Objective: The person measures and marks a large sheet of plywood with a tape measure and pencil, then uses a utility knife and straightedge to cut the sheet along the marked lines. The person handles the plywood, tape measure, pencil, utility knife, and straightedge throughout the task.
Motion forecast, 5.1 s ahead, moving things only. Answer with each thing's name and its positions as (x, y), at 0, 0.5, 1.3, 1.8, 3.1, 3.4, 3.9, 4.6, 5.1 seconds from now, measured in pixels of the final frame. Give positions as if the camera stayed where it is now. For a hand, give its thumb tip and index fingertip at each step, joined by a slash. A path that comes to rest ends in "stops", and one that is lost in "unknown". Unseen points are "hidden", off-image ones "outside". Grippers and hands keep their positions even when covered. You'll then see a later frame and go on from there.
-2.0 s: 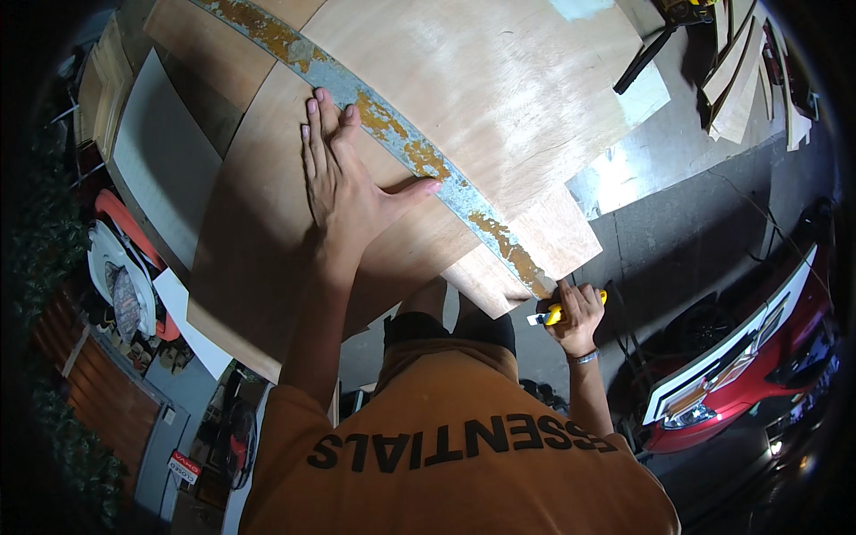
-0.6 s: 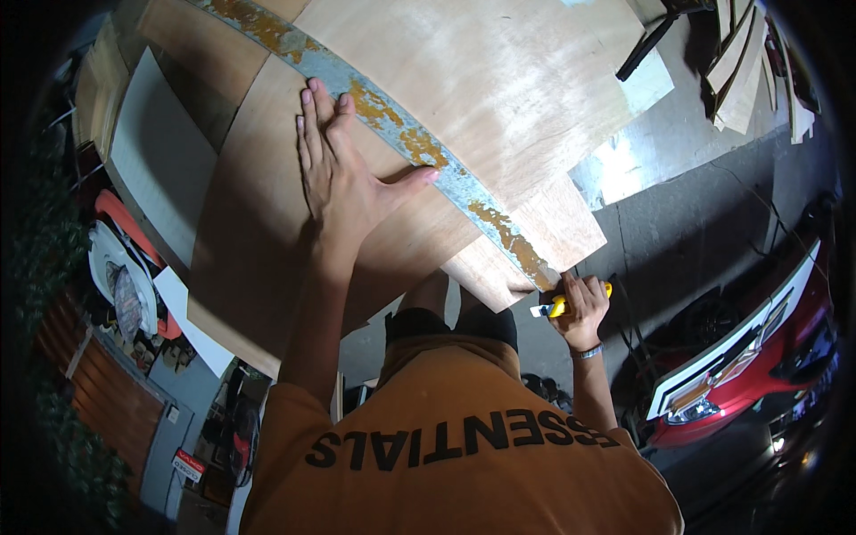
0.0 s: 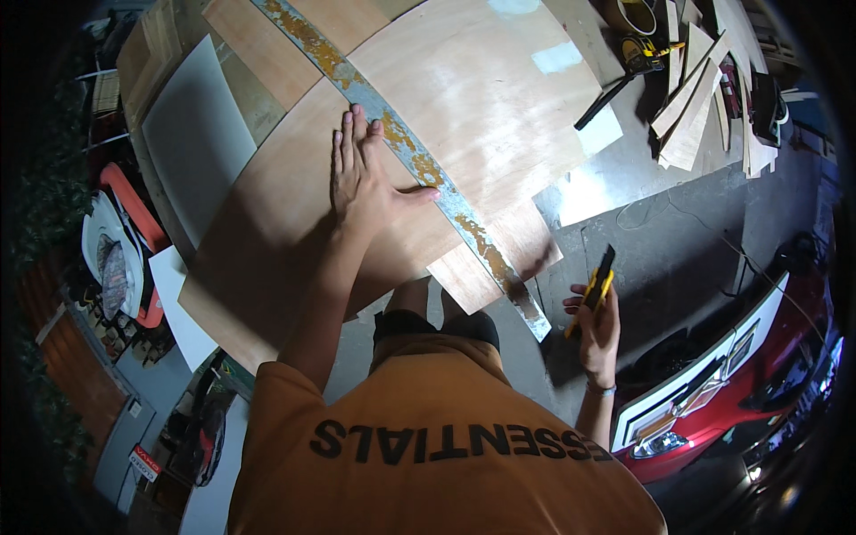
long metal straightedge with peeling paint: (401, 144) (400, 150) (396, 154) (400, 151) (455, 138) (443, 124) (445, 124) (464, 141) (446, 140)
yellow and black utility knife: (597, 286) (495, 284) (491, 285) (513, 272) (380, 83) (450, 165) (490, 168) (393, 88) (507, 240)
left hand: (436, 190)/(376, 121) (432, 190)/(376, 122) (432, 189)/(377, 121) (431, 188)/(377, 118) (454, 192)/(396, 117) (445, 163)/(393, 119) (457, 188)/(393, 116) (457, 191)/(398, 117) (451, 187)/(387, 112)
right hand: (584, 307)/(595, 274) (497, 300)/(507, 253) (498, 294)/(506, 254) (510, 281)/(528, 250) (382, 92)/(385, 81) (457, 182)/(452, 152) (495, 187)/(492, 155) (387, 94)/(393, 83) (515, 255)/(514, 229)

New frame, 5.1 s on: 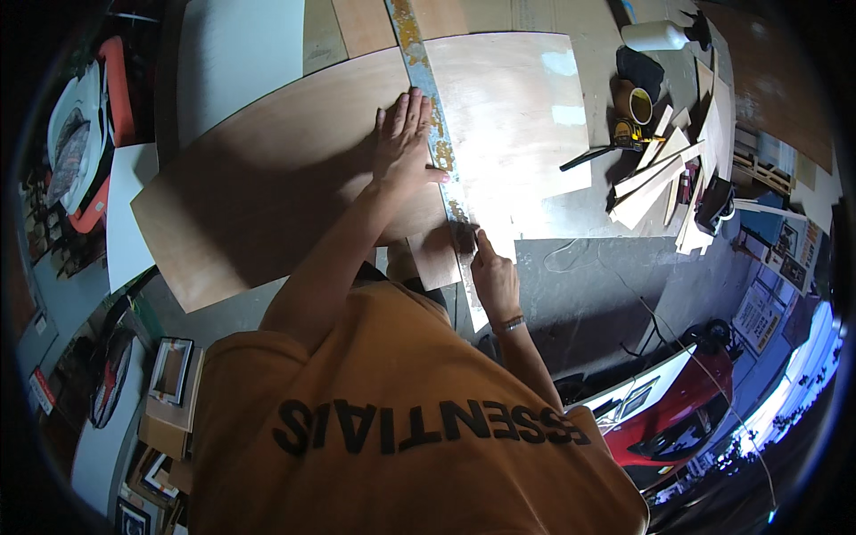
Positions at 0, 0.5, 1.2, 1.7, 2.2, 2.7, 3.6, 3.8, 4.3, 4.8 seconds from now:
long metal straightedge with peeling paint: (440, 140) (517, 123) (546, 96) stops
yellow and black utility knife: (475, 237) (541, 241) (441, 52) (440, 51) (475, 179) (482, 230) (442, 55) (443, 50) (479, 216) (506, 251)
large plywood sheet: (321, 167) (321, 167) (321, 167) (321, 167) (321, 167) (321, 167) (321, 167) (321, 167) (321, 167) (294, 169)
plywood offcut with white patches: hidden hidden hidden hidden hidden hidden hidden hidden (499, 136) (507, 119)
left hand: (445, 178)/(424, 98) (512, 119)/(497, 79) (412, 132)/(403, 98) (416, 131)/(404, 101) (414, 123)/(406, 90) (416, 122)/(406, 90) (417, 135)/(406, 103) (417, 130)/(406, 101) (415, 121)/(405, 90) (372, 157)/(365, 130)
right hand: (478, 250)/(483, 229) (537, 241)/(549, 234) (439, 61)/(448, 66) (442, 60)/(445, 67) (475, 192)/(480, 196) (484, 234)/(498, 246) (439, 62)/(449, 64) (443, 58)/(447, 64) (483, 227)/(485, 226) (509, 224)/(504, 229)

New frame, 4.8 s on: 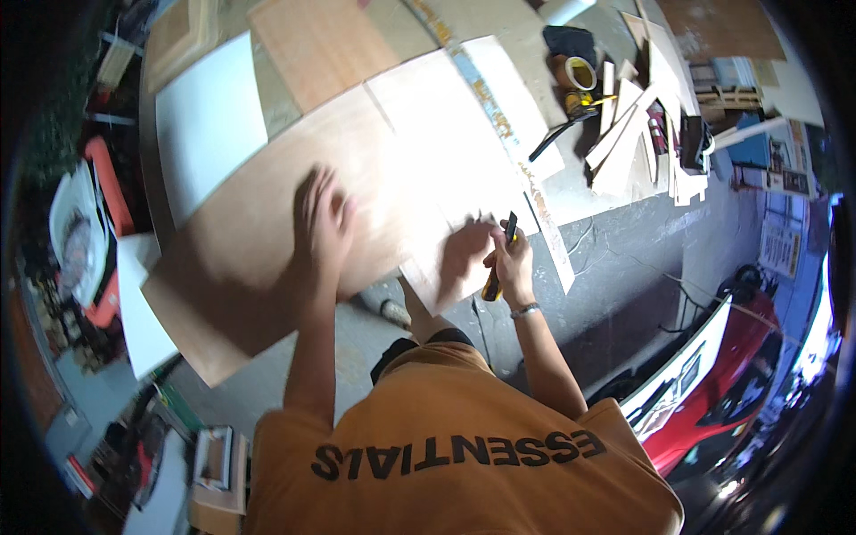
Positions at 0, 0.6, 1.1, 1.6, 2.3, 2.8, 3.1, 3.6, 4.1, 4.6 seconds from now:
long metal straightedge with peeling paint: (494, 114) (494, 114) (494, 114) (494, 114) (468, 118) (487, 130) (421, 106) (356, 125) (356, 134) (357, 145)
yellow and black utility knife: (500, 257) (499, 230) (497, 291) (505, 178) (552, 258) (550, 264) (511, 282) (470, 293) (474, 325) (462, 327)
large plywood sheet: (284, 234) (284, 231) (267, 234) (284, 234) (232, 236) (303, 179) (311, 168) (319, 167) stops
plywood offcut with white patches: (455, 127) (475, 115) (466, 157) (452, 54) (457, 1) stops
left hand: (347, 201)/(334, 177) (295, 320)/(302, 316) (300, 315)/(310, 310) (278, 328)/(285, 324) (165, 339)/(165, 312) (193, 203)/(205, 193) (222, 190)/(224, 187) (301, 146)/(274, 119) (356, 141)/(338, 81) (353, 136)/(335, 81)
right hand: (495, 229)/(492, 236) (502, 196)/(500, 202) (507, 254)/(504, 262) (512, 140)/(504, 137) (525, 260)/(551, 244) (542, 273)/(545, 265) (502, 291)/(508, 278) (447, 294)/(464, 282) (464, 321)/(472, 300) (466, 329)/(463, 297)

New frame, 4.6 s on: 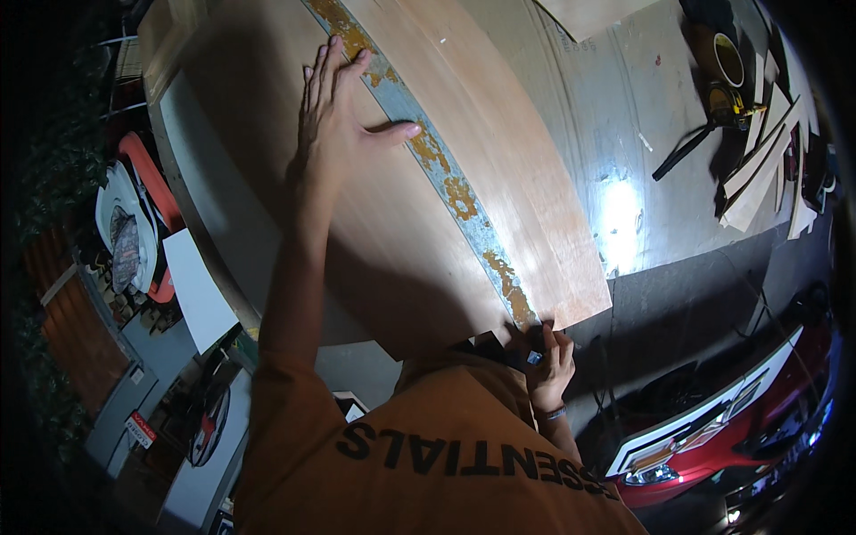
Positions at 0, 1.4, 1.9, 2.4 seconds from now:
long metal straightedge with peeling paint: (417, 134) (424, 153) stops

